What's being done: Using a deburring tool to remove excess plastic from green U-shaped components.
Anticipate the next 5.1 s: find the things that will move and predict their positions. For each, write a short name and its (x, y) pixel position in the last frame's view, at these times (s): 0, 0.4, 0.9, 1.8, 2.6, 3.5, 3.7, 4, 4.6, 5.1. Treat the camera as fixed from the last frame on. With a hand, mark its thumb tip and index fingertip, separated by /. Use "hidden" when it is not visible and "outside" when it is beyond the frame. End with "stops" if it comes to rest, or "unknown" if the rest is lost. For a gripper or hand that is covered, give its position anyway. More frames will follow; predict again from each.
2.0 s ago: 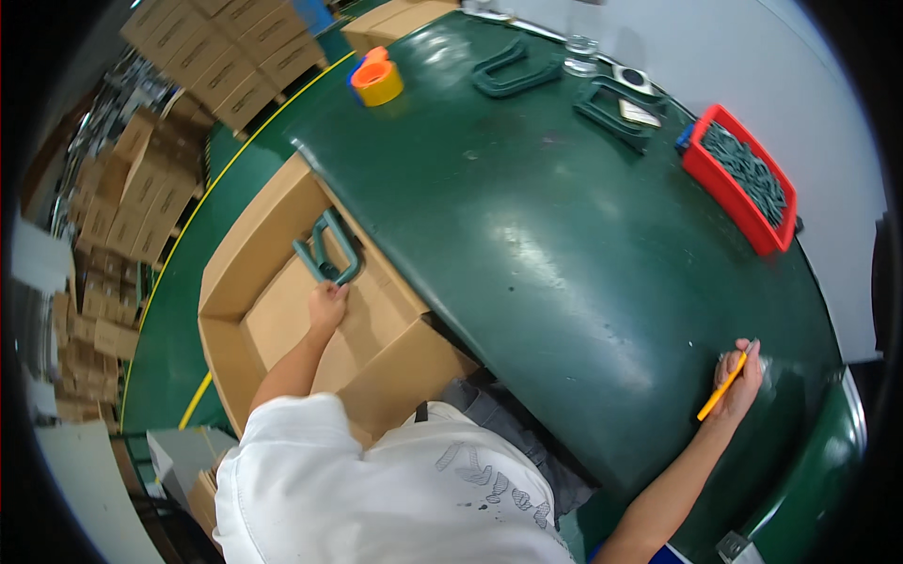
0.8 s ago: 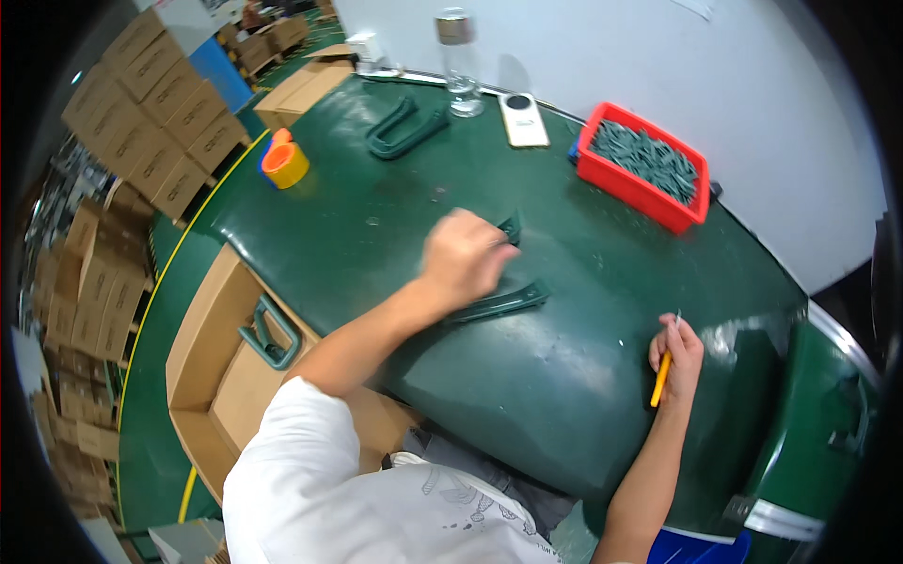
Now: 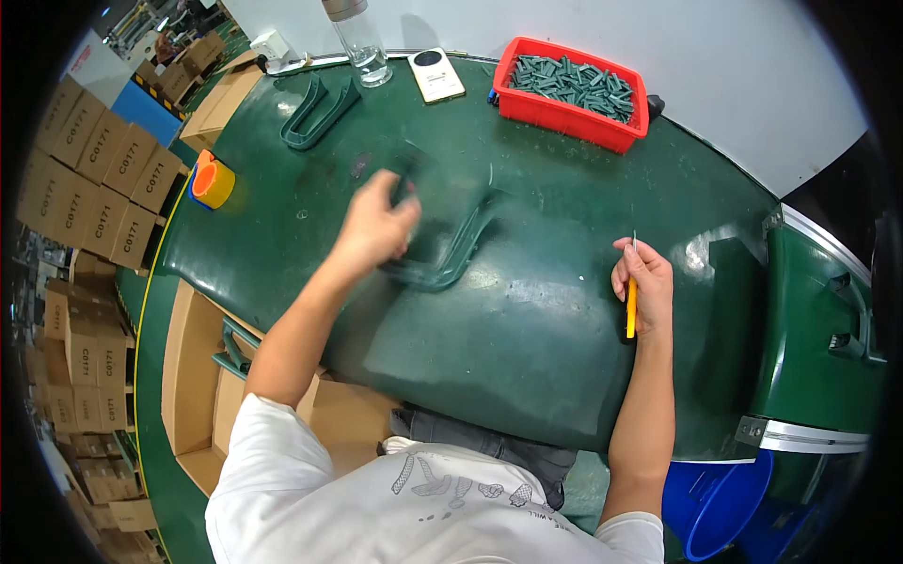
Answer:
green U-shaped plastic component: (440, 233) (458, 208) (503, 233) (553, 244) (502, 221) (486, 151) (487, 151) (505, 163) (508, 168) (460, 170)
yellow deburring knife: (632, 295) (624, 293) (580, 275) (583, 264) (686, 167) (581, 284) (593, 265) (576, 272) stops
left hand: (422, 203)/(412, 196) (438, 190)/(431, 188) (496, 232)/(487, 227) (523, 279)/(514, 271) (491, 215)/(483, 209) (498, 222)/(501, 198) (510, 228)/(513, 215) (515, 247)/(514, 234) (515, 252)/(514, 243) (512, 256)/(502, 216)
right hand: (629, 244)/(617, 246) (621, 243)/(608, 243) (552, 269)/(563, 259) (562, 249)/(558, 260) (659, 144)/(671, 131) (589, 248)/(557, 250) (579, 260)/(582, 248) (567, 271)/(576, 265) stops

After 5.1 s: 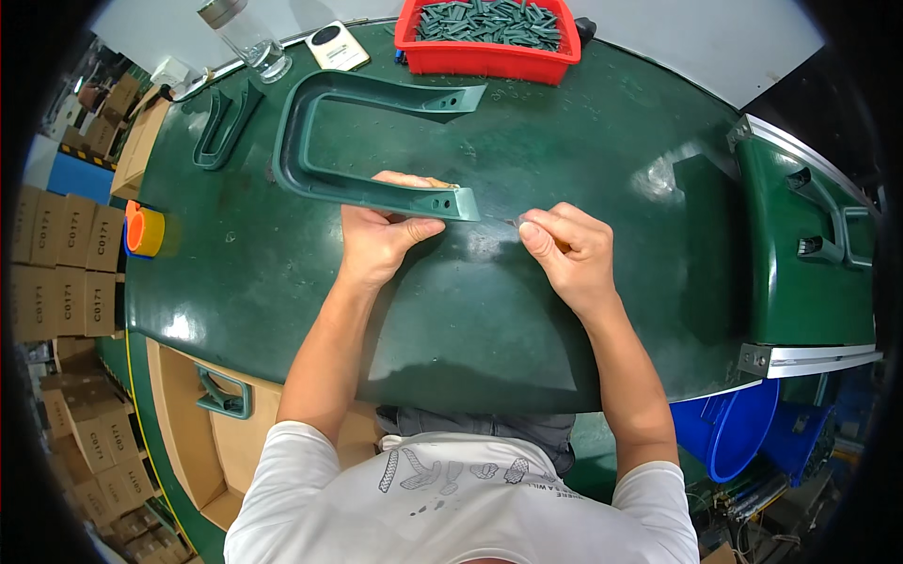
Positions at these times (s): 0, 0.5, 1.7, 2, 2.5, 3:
green U-shaped plastic component: (367, 145) (368, 151) (418, 174) (399, 163) (378, 146) (392, 168)
yellow deburring knife: (528, 226) (516, 242) (529, 215) (518, 252) (481, 304) (540, 226)
left hand: (449, 226)/(428, 184) (444, 234)/(426, 189) (485, 285)/(476, 240) (462, 258)/(450, 215) (441, 228)/(428, 186) (455, 232)/(439, 189)
right hand: (519, 229)/(523, 220) (508, 244)/(515, 239) (526, 213)/(528, 215) (518, 239)/(523, 276) (474, 301)/(502, 303) (521, 232)/(531, 212)

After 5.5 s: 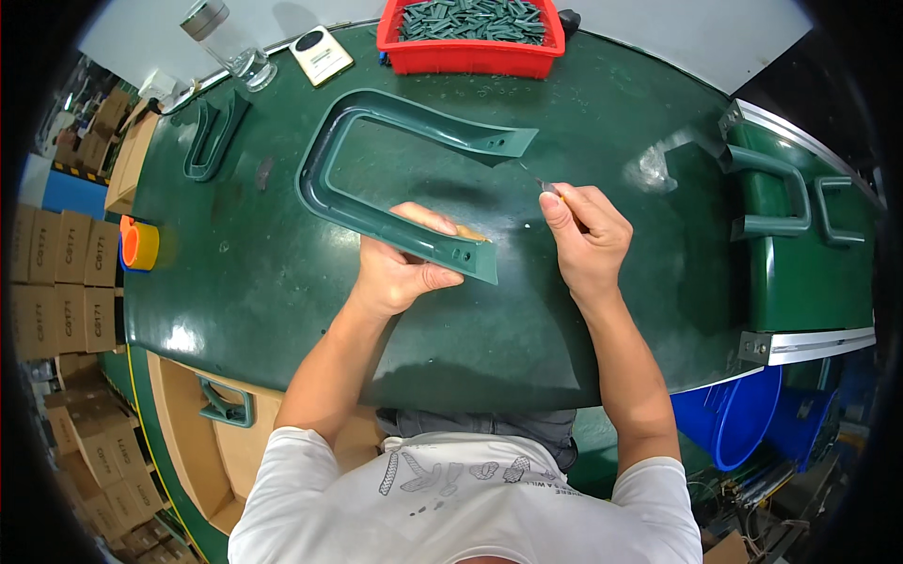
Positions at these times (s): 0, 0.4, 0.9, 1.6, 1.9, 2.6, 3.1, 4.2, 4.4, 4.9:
green U-shaped plastic component: (402, 180) (407, 185) (407, 185) (419, 200) (429, 201) (424, 197) (423, 197) (426, 198) (425, 198) (392, 163)
yellow deburring knife: (552, 192) (553, 189) (551, 188) (589, 178) (586, 219) (587, 243) (585, 242) (586, 241) (567, 237) (528, 231)
left hand: (461, 283)/(447, 231) (463, 290)/(448, 238) (464, 290)/(447, 238) (472, 327)/(461, 272) (470, 321)/(463, 270) (460, 317)/(454, 264) (462, 315)/(455, 264) (463, 316)/(458, 264) (463, 314)/(459, 266) (442, 254)/(426, 204)
right hand: (547, 196)/(551, 187) (547, 194)/(551, 186) (546, 194)/(552, 185) (594, 168)/(597, 168) (596, 171)/(565, 196) (585, 190)/(562, 234) stops

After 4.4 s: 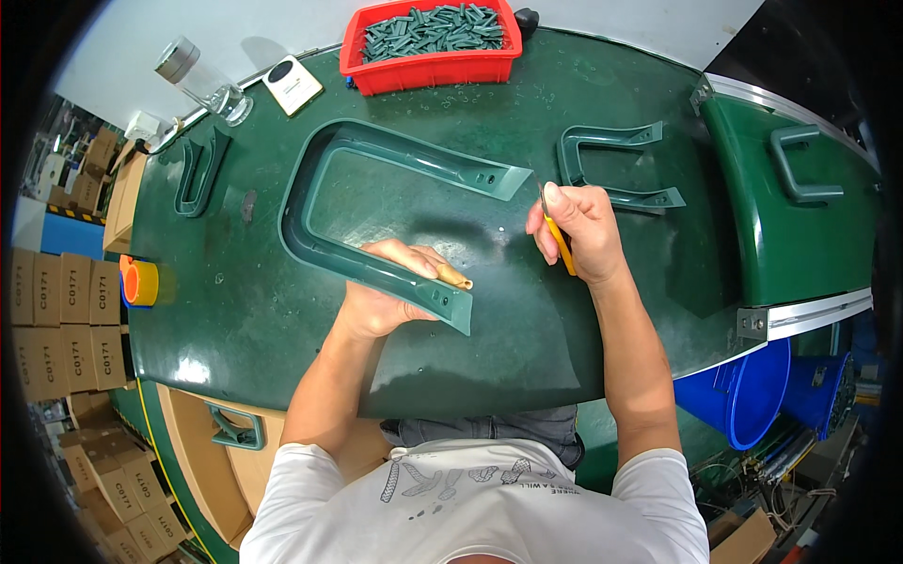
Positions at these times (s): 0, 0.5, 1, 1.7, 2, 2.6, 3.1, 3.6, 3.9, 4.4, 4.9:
green U-shaped plastic component: (391, 216) (355, 187) (384, 196) (312, 241) (305, 243) (185, 466) (232, 466) stops
green U-shaped plastic component: (200, 173) (200, 173) (200, 173) (200, 173) (200, 173) (200, 173) (200, 173) (197, 173) (204, 175) (253, 212) (242, 209)
yellow deburring knife: (539, 237) (501, 235) (531, 176) (538, 188) (525, 183) (537, 175) (536, 186) (514, 188) (516, 194) stops
left hand: (440, 323)/(432, 276) (414, 266)/(398, 220) (423, 289)/(411, 239) (325, 290)/(307, 284) (351, 290)/(333, 270) (208, 445)/(202, 449) (216, 435)/(208, 438) (228, 182)/(211, 163) (179, 193)/(168, 177) (280, 223)/(260, 211) (296, 229)/(283, 224)

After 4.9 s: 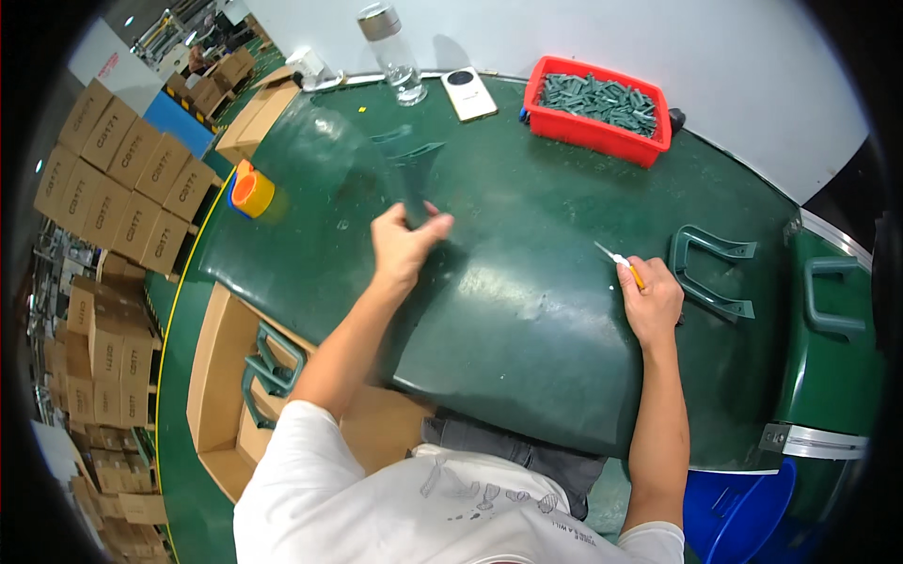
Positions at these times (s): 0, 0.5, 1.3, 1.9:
green U-shaped plastic component: (408, 176) (368, 184) (377, 177) (399, 192)
left hand: (447, 216)/(435, 206) (407, 206)/(399, 211) (349, 194)/(365, 186) (385, 219)/(388, 203)

